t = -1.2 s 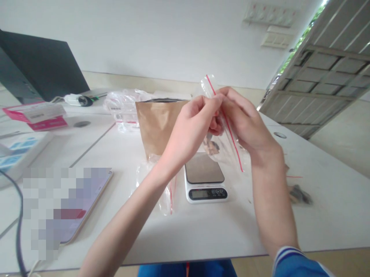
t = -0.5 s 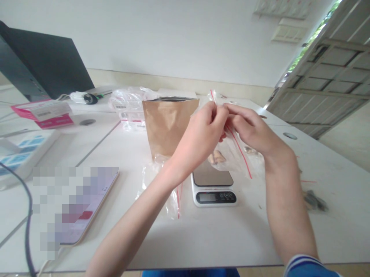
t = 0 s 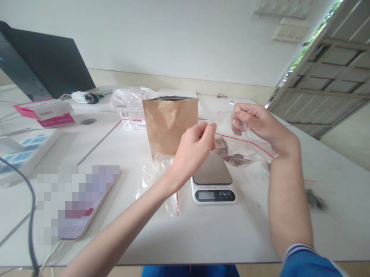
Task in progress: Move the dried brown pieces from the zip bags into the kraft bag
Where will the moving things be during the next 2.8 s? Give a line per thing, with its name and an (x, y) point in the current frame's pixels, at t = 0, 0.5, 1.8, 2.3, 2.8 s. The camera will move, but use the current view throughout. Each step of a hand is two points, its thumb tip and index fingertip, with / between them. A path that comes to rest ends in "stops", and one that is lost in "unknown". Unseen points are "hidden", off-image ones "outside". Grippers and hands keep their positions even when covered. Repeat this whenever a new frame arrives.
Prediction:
clear red-striped zip bag of dried brown pieces: (232, 148) (207, 153) (187, 170) stops
left hand: (211, 125)/(210, 144) (173, 151)/(187, 155) unknown
right hand: (233, 114)/(244, 124) (201, 131)/(211, 138) (179, 178)/(180, 168) (182, 184)/(182, 175) (186, 185)/(181, 172)

